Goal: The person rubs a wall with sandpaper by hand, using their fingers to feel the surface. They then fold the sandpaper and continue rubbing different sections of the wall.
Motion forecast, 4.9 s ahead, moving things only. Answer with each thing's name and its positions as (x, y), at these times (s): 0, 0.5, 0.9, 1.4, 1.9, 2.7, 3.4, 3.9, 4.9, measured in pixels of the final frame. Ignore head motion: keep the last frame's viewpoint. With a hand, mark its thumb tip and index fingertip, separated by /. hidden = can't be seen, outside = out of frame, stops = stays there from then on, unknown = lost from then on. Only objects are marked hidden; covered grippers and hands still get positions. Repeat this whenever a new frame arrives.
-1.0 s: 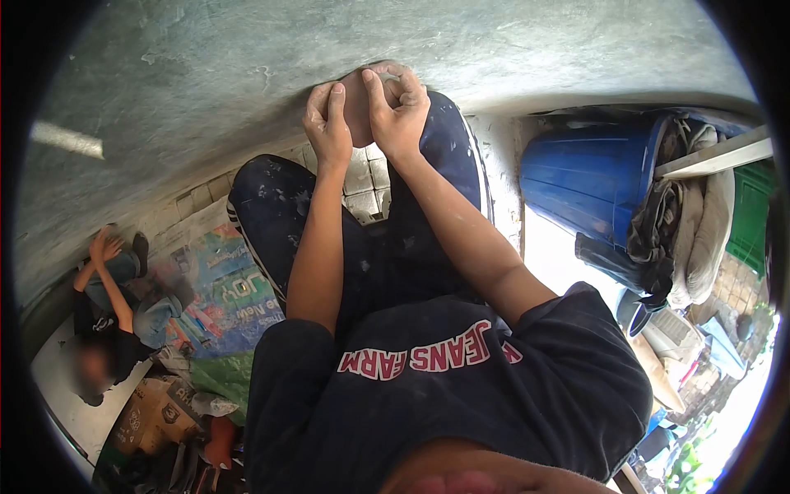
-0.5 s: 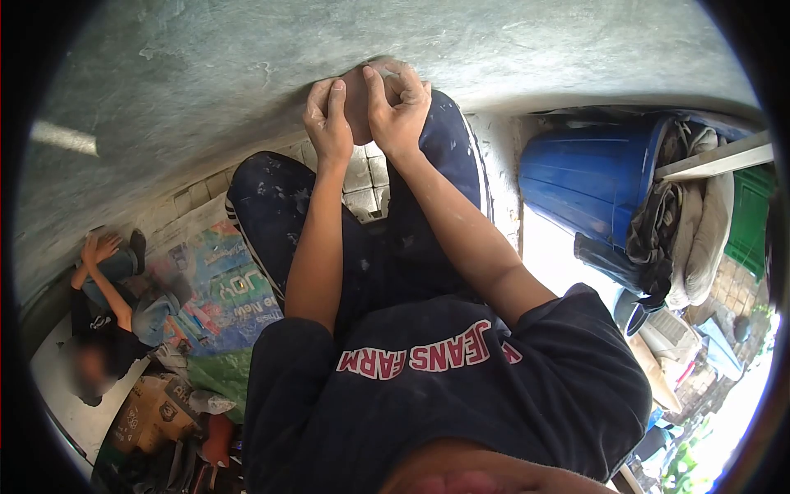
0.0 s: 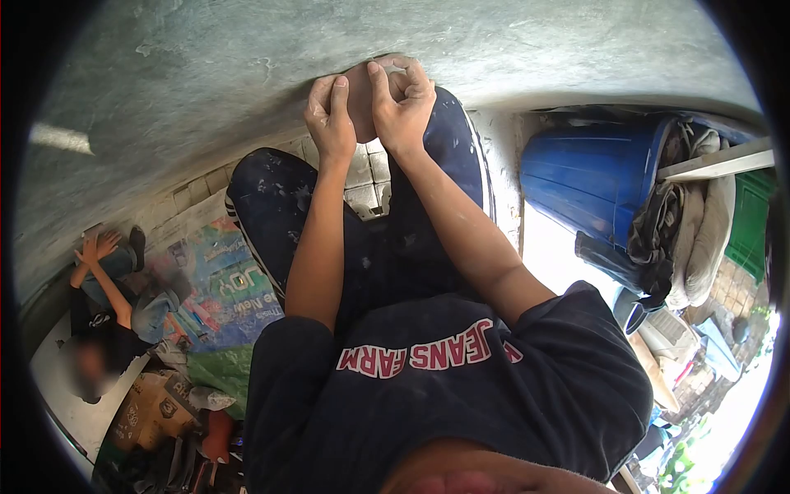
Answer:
brown sandpaper sheet: (362, 100) (363, 101) (362, 100) (362, 99) (362, 100) (365, 108) (347, 101) (347, 104) (341, 97)
left hand: (341, 78)/(348, 77) (342, 77)/(349, 77) (341, 76)/(348, 76) (341, 76)/(348, 76) (341, 77)/(348, 77) (348, 84)/(352, 85) (336, 95)/(334, 91) (322, 95)/(324, 86) (316, 100)/(342, 96)
right hand: (373, 66)/(383, 67) (376, 64)/(383, 66) (377, 64)/(383, 68) (375, 64)/(382, 68) (372, 70)/(377, 71) (375, 79)/(385, 81) (353, 101)/(371, 90) (362, 92)/(369, 82) (343, 146)/(330, 126)

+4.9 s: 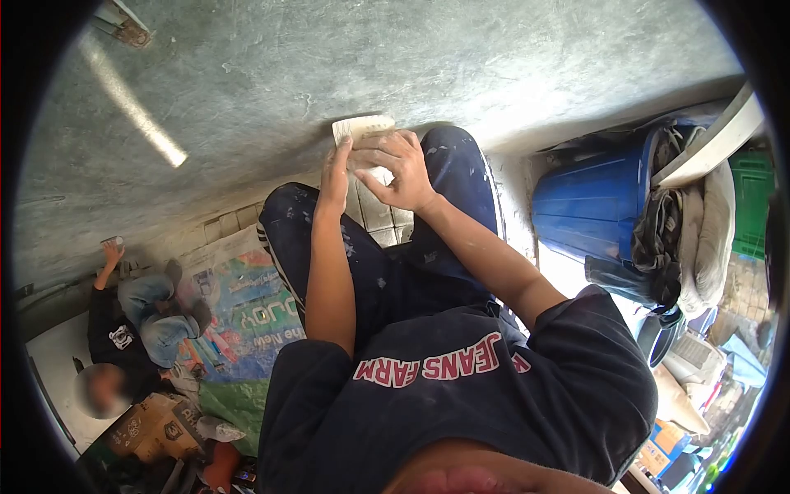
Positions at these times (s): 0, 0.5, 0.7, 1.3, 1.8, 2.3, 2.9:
brown sandpaper sheet: (363, 132) (365, 135) (371, 139) (395, 135) (422, 123) (411, 130) (397, 141)
left hand: (343, 135)/(364, 134) (368, 161)/(377, 150) (377, 163)/(382, 152) (385, 163)/(383, 156) (396, 162)/(414, 142) (386, 137)/(377, 117) (378, 135)/(376, 138)
right hand: (365, 170)/(354, 153) (372, 155)/(370, 120) (373, 151)/(375, 118) (376, 147)/(403, 110) (416, 131)/(430, 110) (421, 131)/(419, 110) (387, 148)/(385, 132)

